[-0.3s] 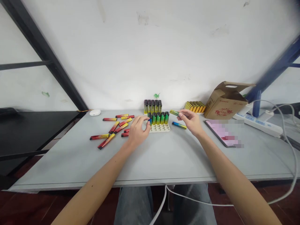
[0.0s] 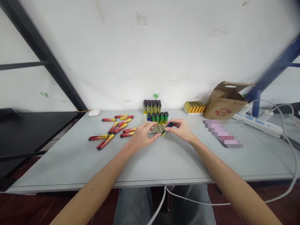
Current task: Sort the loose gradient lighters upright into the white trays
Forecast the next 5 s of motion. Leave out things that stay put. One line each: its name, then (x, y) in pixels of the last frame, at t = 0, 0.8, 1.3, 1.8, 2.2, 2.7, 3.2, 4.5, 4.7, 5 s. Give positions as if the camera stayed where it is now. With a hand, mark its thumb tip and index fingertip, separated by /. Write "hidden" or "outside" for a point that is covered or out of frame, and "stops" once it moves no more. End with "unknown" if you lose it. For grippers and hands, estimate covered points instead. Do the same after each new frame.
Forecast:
blue-yellow gradient lighter: (166, 129) (147, 121) (147, 125) (147, 126) (147, 127) (148, 127) (153, 125) (155, 120) stops
left hand: (159, 134)/(158, 125) (151, 119)/(152, 119) (143, 114)/(149, 123) (146, 118)/(149, 126) (147, 122)/(149, 126) (147, 120)/(150, 126) (155, 123)/(158, 124) (142, 116)/(144, 118) (140, 115)/(143, 118) (140, 117)/(142, 118)
right hand: (165, 129)/(166, 128) (175, 116)/(171, 120) (177, 115)/(173, 120) (176, 116)/(172, 122) (176, 116)/(172, 121) (176, 116)/(172, 122) (171, 117)/(166, 121) (157, 121)/(156, 119) (158, 120)/(156, 119) (162, 118)/(160, 111)

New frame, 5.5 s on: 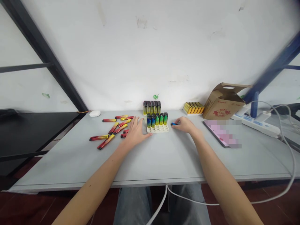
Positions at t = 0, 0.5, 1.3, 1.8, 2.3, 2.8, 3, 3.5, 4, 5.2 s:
blue-yellow gradient lighter: (175, 124) (179, 112) (173, 117) (157, 126) (148, 125) (147, 128) (147, 128) (148, 129) (149, 129) (150, 125)
left hand: (151, 134)/(144, 120) (149, 132)/(145, 120) (147, 123)/(147, 123) (160, 129)/(160, 128) (152, 121)/(154, 124) (147, 120)/(149, 128) (147, 120)/(150, 128) (149, 124)/(150, 128) (150, 123)/(151, 129) (154, 122)/(154, 125)
right hand: (172, 126)/(175, 125) (172, 111)/(171, 114) (173, 108)/(166, 110) (158, 122)/(151, 122) (170, 112)/(169, 112) (161, 132)/(163, 123) (161, 132)/(162, 122) (161, 132)/(162, 122) (163, 129)/(163, 122) (161, 132)/(164, 124)

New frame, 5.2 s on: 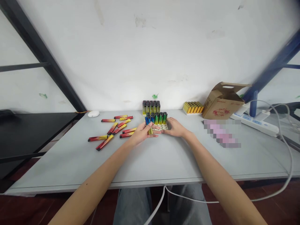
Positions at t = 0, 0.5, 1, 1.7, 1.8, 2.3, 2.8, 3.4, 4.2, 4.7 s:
blue-yellow gradient lighter: (149, 125) (152, 126) (156, 122) (157, 121) (157, 121) (156, 121) stops
red-yellow gradient lighter: (129, 131) (129, 131) (129, 131) (135, 128) (136, 128) (138, 127) (137, 118) (151, 121) (166, 123) (168, 119)
left hand: (154, 122)/(154, 125) (157, 127)/(159, 128) (159, 129)/(160, 129) (138, 125)/(138, 125) (136, 128)/(137, 127) (140, 128)/(141, 126) (142, 119)/(140, 117) (151, 123)/(146, 122) (157, 128)/(157, 135) (156, 126)/(153, 137)
right hand: (161, 132)/(164, 124) (165, 118)/(164, 116) (159, 121)/(159, 118) (160, 121)/(161, 119) (160, 121)/(160, 119) (162, 121)/(159, 117) (162, 121)/(160, 116) (156, 123)/(156, 121) (169, 111)/(167, 120) (167, 112)/(165, 114)

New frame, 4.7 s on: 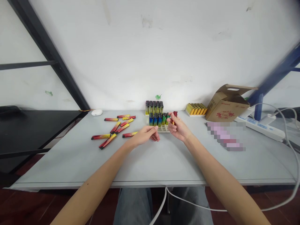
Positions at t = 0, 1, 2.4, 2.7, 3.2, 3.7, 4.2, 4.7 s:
red-yellow gradient lighter: (174, 119) (170, 120) (170, 121) (169, 121) (168, 121) (173, 121) stops
left hand: (160, 126)/(156, 137) (161, 127)/(157, 140) (162, 128)/(160, 142) (161, 128)/(160, 142) (161, 127)/(160, 141) (156, 122)/(158, 125) (157, 122)/(161, 130) (157, 121)/(161, 131)
right hand: (171, 113)/(169, 115) (171, 111)/(166, 120) (172, 112)/(168, 119) (171, 113)/(166, 119) (171, 113)/(164, 119) (173, 113)/(174, 124) (176, 113)/(177, 123) (174, 113)/(176, 121)

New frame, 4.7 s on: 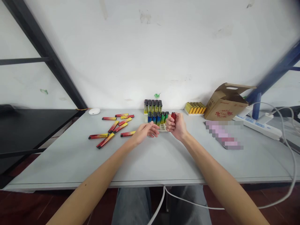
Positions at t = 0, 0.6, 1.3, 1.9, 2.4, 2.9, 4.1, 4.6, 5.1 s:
red-yellow gradient lighter: (173, 119) (171, 120) (168, 121) (169, 116) (166, 119) stops
red-yellow gradient lighter: (128, 134) (128, 134) (128, 134) (128, 134) (132, 133) (135, 132) (153, 122) (141, 119) (145, 124)
left hand: (155, 121)/(159, 130) (155, 121)/(159, 130) (156, 122)/(159, 131) (153, 123)/(155, 128) (141, 123)/(140, 123) (138, 134)/(135, 133) (154, 122)/(150, 114) (141, 112)/(143, 116) (142, 114)/(147, 125)
right hand: (173, 112)/(175, 121) (170, 113)/(170, 123) (168, 116)/(162, 117) (169, 113)/(165, 113) (165, 119)/(163, 116) (164, 121)/(164, 117) (157, 128)/(155, 123) (174, 115)/(169, 113) (177, 115)/(172, 114)

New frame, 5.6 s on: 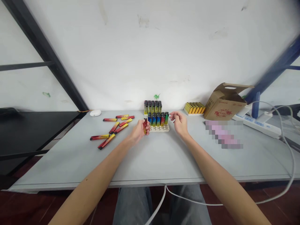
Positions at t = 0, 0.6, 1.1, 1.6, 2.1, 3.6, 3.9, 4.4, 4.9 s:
red-yellow gradient lighter: (145, 126) (146, 127) (146, 124) (150, 125) (153, 126) (167, 121) stops
red-yellow gradient lighter: (126, 122) (126, 122) (126, 122) (126, 122) (126, 122) (131, 122) (133, 123) (146, 118) (155, 127)
left hand: (145, 121)/(147, 125) (145, 120)/(146, 126) (145, 119)/(148, 122) (153, 123)/(153, 124) (158, 129)/(161, 129) (133, 124)/(133, 121) (132, 123)/(134, 122) (146, 121)/(143, 111) (159, 131)/(154, 118)
right hand: (175, 115)/(170, 115) (174, 118)/(170, 118) (175, 117)/(171, 118) (174, 116)/(169, 116) (159, 123)/(157, 120) (170, 120)/(168, 117) (170, 119)/(169, 114) (161, 126)/(157, 116) (157, 131)/(152, 126)

